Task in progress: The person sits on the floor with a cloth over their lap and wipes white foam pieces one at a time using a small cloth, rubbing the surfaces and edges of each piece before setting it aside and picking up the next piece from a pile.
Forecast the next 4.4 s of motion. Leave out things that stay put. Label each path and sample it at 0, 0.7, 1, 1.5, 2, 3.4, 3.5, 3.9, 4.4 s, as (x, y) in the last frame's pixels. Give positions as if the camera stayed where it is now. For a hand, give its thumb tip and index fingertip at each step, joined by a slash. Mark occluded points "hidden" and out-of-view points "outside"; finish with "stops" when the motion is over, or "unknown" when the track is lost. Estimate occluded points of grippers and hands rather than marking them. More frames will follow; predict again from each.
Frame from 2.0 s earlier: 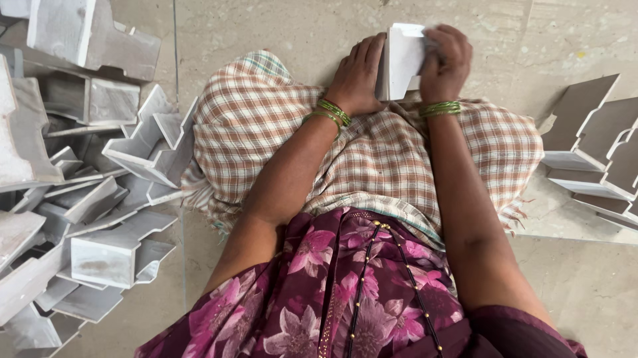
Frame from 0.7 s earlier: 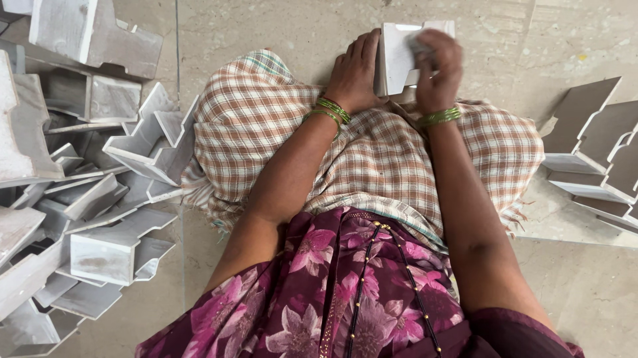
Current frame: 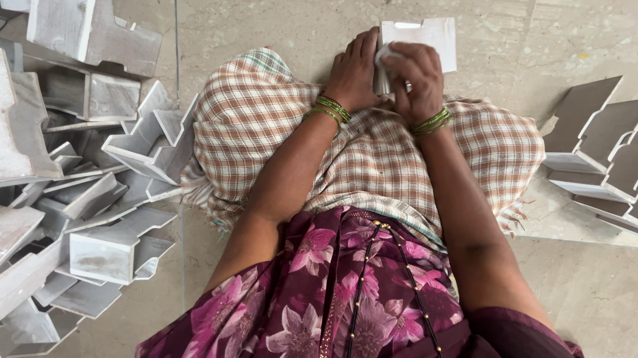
white foam holder piece: (417, 44) (408, 53) (417, 43) (417, 43) (418, 43) (402, 39) (407, 31) (408, 33) (414, 34)
small grey wiping cloth: (388, 56) (433, 43) (385, 57) (385, 57) (385, 58) (430, 37) (394, 57) (388, 58) (382, 62)
left hand: (388, 102)/(374, 28) (385, 98)/(376, 27) (388, 100)/(374, 28) (387, 100)/(373, 28) (390, 101)/(373, 27) (399, 68)/outside (395, 64)/outside (381, 56)/(383, 9) (383, 65)/(385, 13)
right hand: (397, 69)/(390, 63) (441, 45)/(434, 32) (403, 81)/(390, 67) (401, 77)/(389, 67) (396, 71)/(387, 64) (440, 54)/(433, 34) (409, 65)/(398, 56) (395, 76)/(385, 69) (387, 79)/(378, 76)

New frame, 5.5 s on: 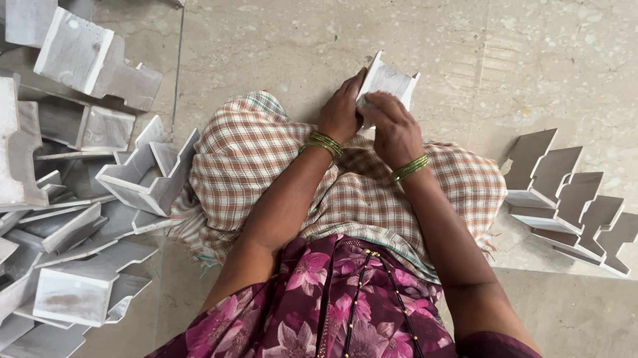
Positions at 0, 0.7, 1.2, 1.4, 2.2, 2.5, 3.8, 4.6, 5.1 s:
white foam holder piece: (389, 86) (376, 90) (382, 85) (373, 89) (388, 84) (376, 88) (383, 90) (388, 89) (392, 95)
small grey wiping cloth: (365, 101) (383, 78) (376, 81) (377, 77) (366, 100) (382, 79) (435, 83) (379, 114) (363, 113)
left hand: (358, 111)/(362, 69) (367, 106)/(363, 66) (357, 107)/(362, 67) (356, 107)/(362, 67) (360, 106)/(363, 67) (357, 105)/(364, 64) (349, 100)/(345, 50) (379, 128)/(384, 112) (356, 110)/(361, 97)
right hand: (381, 120)/(364, 108) (393, 92)/(382, 78) (386, 99)/(371, 85) (387, 96)/(372, 79) (380, 115)/(362, 105) (392, 90)/(379, 73) (435, 87)/(438, 66) (401, 129)/(383, 119) (389, 130)/(393, 116)

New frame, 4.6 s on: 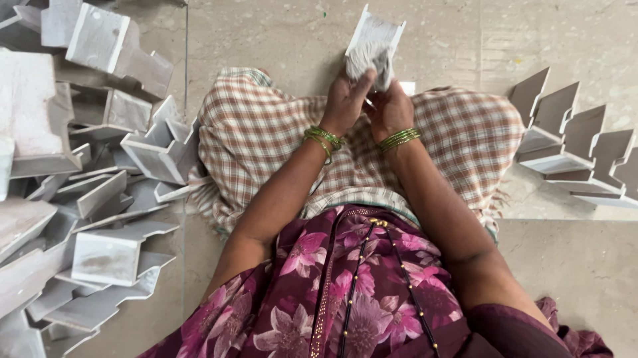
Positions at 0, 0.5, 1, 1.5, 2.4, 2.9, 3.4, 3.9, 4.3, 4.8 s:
white foam holder piece: (375, 42) (377, 39) (372, 45) (388, 42) (396, 40) (397, 37) (392, 38) (394, 41) (385, 41) (388, 41)
small grey wiping cloth: (369, 64) (353, 61) (316, 28) (360, 48) (378, 45) (369, 43) (363, 38) (394, 29) (391, 49) (376, 60)
left hand: (370, 74)/(374, 63) (345, 55)/(350, 48) (323, 33)/(314, 21) (364, 54)/(361, 38) (381, 63)/(373, 44) (371, 54)/(370, 40) (369, 46)/(359, 31) (395, 44)/(394, 24) (397, 78)/(383, 45) (370, 69)/(372, 57)
right hand: (392, 75)/(374, 72) (380, 78)/(383, 66) (378, 41)/(400, 23) (372, 54)/(402, 17) (420, 27)/(426, 28) (414, 26)/(420, 28) (410, 28)/(420, 28) (423, 33)/(421, 29) (420, 30)/(420, 29) (415, 29)/(416, 29)

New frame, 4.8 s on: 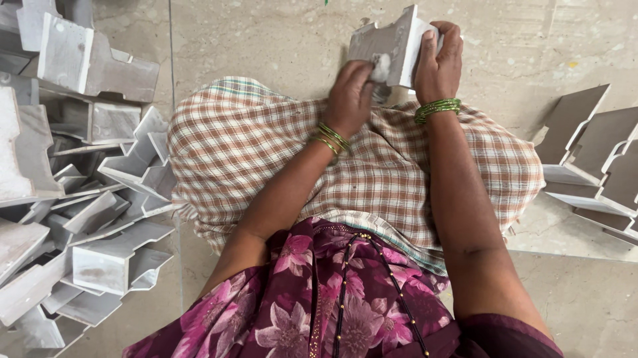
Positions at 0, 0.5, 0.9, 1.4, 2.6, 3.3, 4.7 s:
small grey wiping cloth: (380, 70) (354, 64) (339, 68) (341, 63) (358, 30) (342, 46) (329, 46)
left hand: (371, 80)/(375, 65) (354, 72)/(349, 55) (340, 75)/(338, 70) (336, 69)/(337, 58) (351, 28)/(356, 15) (333, 46)/(340, 32) (327, 49)/(325, 30)
right hand: (432, 32)/(435, 28) (428, 31)/(432, 26) (429, 31)/(431, 27) (426, 31)/(432, 24) (417, 32)/(424, 25) (419, 33)/(424, 29) (421, 38)/(422, 38)

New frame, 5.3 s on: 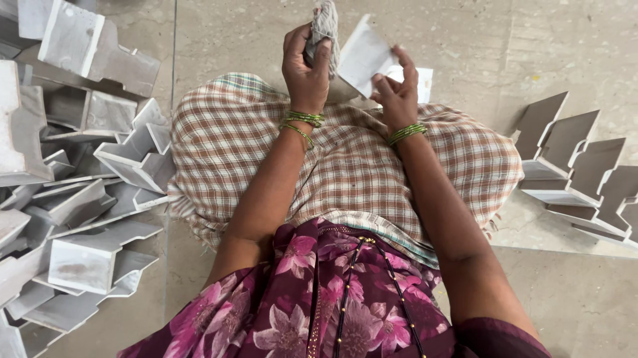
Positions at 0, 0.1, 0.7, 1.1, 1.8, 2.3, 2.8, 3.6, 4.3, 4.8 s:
white foam holder piece: (361, 58) (356, 56) (351, 48) (364, 23) (366, 29) (368, 32) (367, 32) (369, 33) (349, 34) (355, 45)
small grey wiping cloth: (324, 35) (328, 41) (379, 45) (351, 33) (354, 25) (352, 26) (353, 22) (357, 20) (370, 9) hidden
left hand: (327, 43)/(319, 29) (331, 43)/(325, 29) (355, 58)/(332, 30) (365, 67)/(332, 2) (372, 62)/(338, 13) (374, 74)/(339, 19) (377, 73)/(343, 20) (376, 74)/(344, 21) (363, 54)/(323, 5) (365, 61)/(318, 17)
right hand: (378, 77)/(397, 49) (364, 82)/(379, 51) (385, 52)/(388, 35) (357, 59)/(352, 35) (365, 42)/(348, 26) (370, 41)/(357, 25) (363, 34)/(356, 17) (372, 43)/(358, 26) (386, 37)/(372, 18) (396, 25)/(390, 20)

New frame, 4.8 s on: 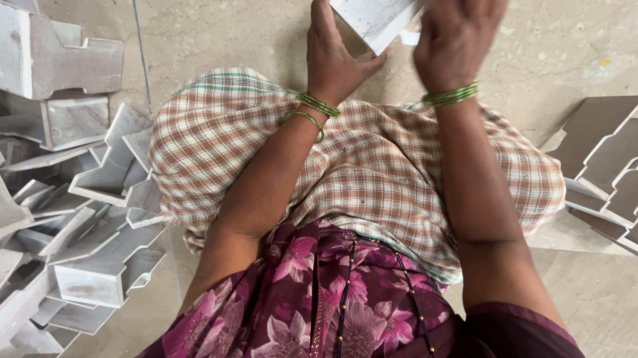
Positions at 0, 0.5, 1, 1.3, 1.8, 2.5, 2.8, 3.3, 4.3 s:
white foam holder piece: (375, 18) (380, 18) (390, 21) (389, 19) (385, 18) (383, 18) (380, 20) stops
small grey wiping cloth: hidden hidden hidden (419, 23) (419, 30) (417, 29) (416, 29) (413, 29) (416, 37)
left hand: (387, 49)/outside (401, 59)/outside (403, 61)/outside (401, 57)/outside (398, 55)/outside (397, 53)/outside stops
right hand: (435, 12)/(428, 6) outside (390, 38)/(391, 35) (427, 12)/(413, 16) (431, 12)/(421, 34) (405, 18)/(404, 29) (433, 11)/(435, 38) (429, 18)/(432, 35) (428, 20)/(421, 44)

